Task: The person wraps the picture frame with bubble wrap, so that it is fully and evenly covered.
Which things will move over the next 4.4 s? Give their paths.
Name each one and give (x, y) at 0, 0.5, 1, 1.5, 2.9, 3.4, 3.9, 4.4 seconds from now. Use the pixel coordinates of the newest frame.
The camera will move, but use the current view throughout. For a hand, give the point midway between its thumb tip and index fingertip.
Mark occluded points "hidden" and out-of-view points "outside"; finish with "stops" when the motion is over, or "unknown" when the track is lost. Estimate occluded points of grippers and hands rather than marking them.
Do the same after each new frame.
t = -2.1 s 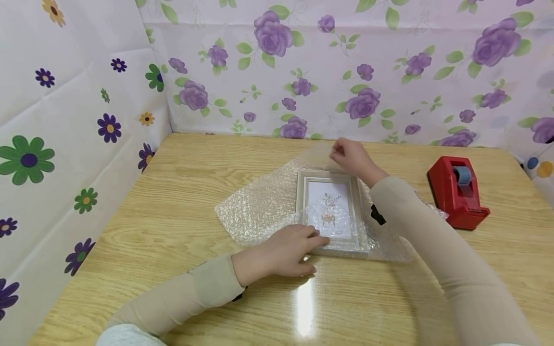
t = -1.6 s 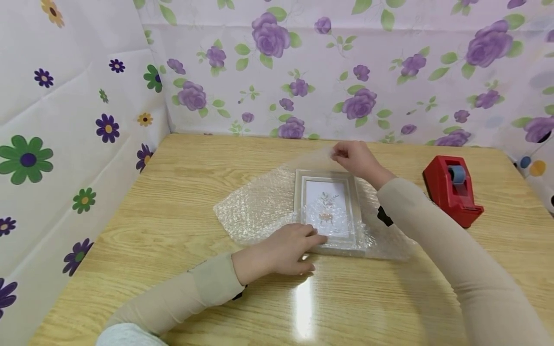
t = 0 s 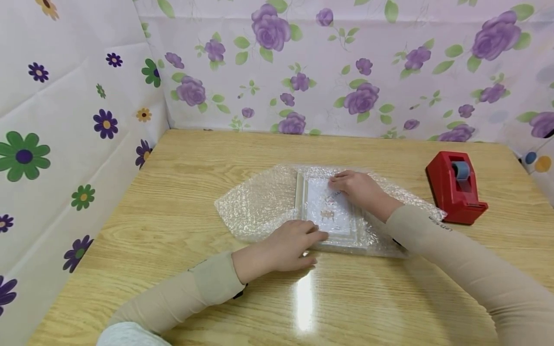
left hand: (318, 247) (319, 246) (318, 246) (318, 246) (238, 199) (212, 202) (235, 217) (243, 221)
right hand: (330, 185) (327, 192) (323, 200) (323, 208) unknown

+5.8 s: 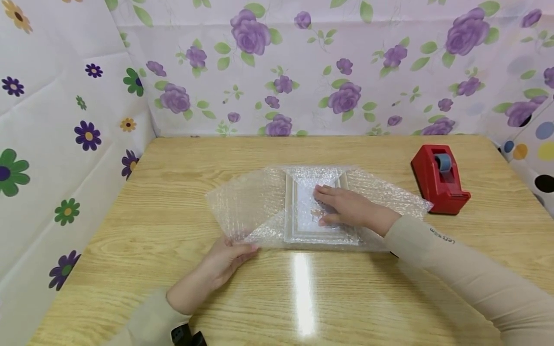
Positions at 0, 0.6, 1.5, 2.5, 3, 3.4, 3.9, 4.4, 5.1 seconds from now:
clear bubble wrap sheet: (310, 209) (313, 209) (322, 208) (335, 209) (333, 209) (335, 208) (336, 210) stops
left hand: (252, 237) (268, 234) (273, 229) (278, 235) (269, 238) (277, 221) (275, 204) (278, 197) (282, 200)

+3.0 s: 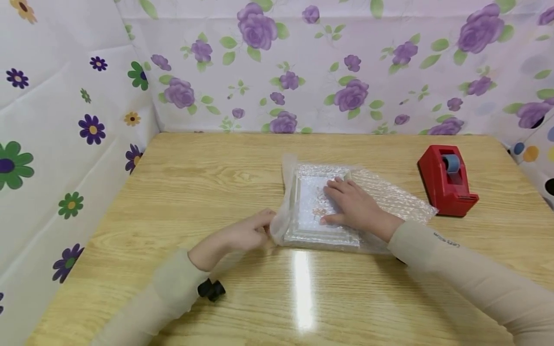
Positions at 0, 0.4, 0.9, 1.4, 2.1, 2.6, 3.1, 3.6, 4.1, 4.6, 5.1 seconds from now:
left hand: (273, 237) (280, 219) (278, 202) (281, 195) (286, 198) (289, 196) (292, 195) (297, 200) stops
right hand: (318, 204) (320, 203) (324, 200) (324, 202) (320, 204) (324, 210) (323, 204) (324, 202) (326, 202) (332, 192) (325, 198)

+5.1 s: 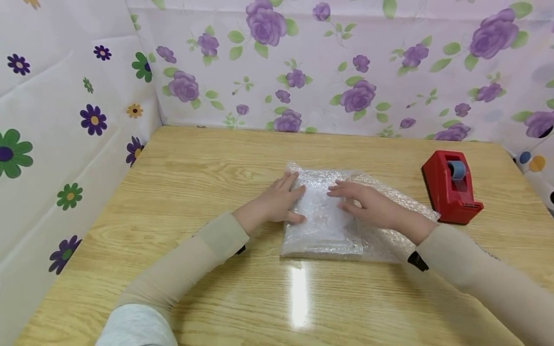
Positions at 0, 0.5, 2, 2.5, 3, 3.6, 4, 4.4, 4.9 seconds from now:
left hand: (302, 201) (301, 201) (299, 204) (301, 199) (306, 204) (310, 214) stops
right hand: (328, 199) (296, 247) (297, 253) (300, 250) (301, 250) (315, 256) (363, 231) (402, 223) (427, 225)

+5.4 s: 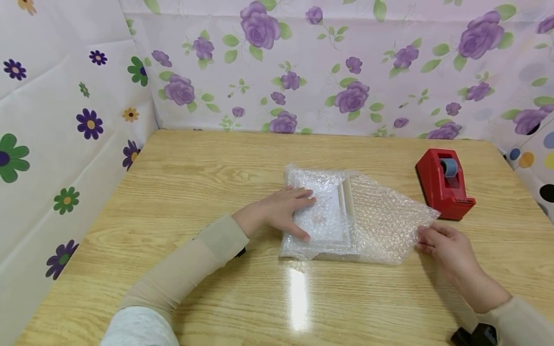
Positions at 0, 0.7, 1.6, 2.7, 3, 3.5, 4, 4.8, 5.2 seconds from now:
clear bubble wrap sheet: (349, 216) (351, 215) (348, 214) (327, 214) (324, 215) (322, 213) stops
right hand: (407, 222) (397, 213) (393, 201) (347, 197) (338, 200) (330, 204) (325, 208) (321, 218) (322, 223)

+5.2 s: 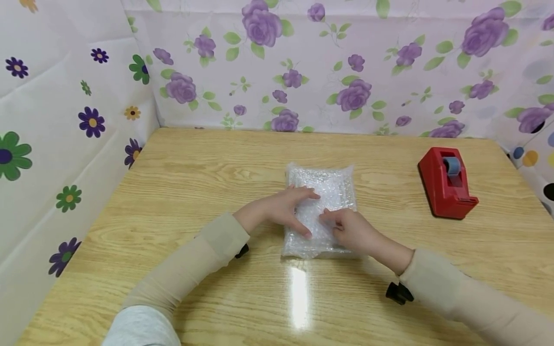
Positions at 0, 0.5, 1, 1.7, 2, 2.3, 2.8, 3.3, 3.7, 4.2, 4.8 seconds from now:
clear bubble wrap sheet: (321, 211) (321, 211) (319, 211) (320, 211) (320, 211) (322, 211) (322, 213) (321, 209) (322, 204) (320, 197) (323, 196)
cream picture frame: (321, 212) (321, 212) (321, 212) (321, 212) (321, 212) (321, 212) (322, 214) (322, 210) (323, 205) (320, 198) (323, 197)
right hand: (323, 222) (323, 222) (332, 229) (349, 252) (344, 254) (340, 220) (335, 198) (333, 194) (328, 199) (323, 225) (324, 230)

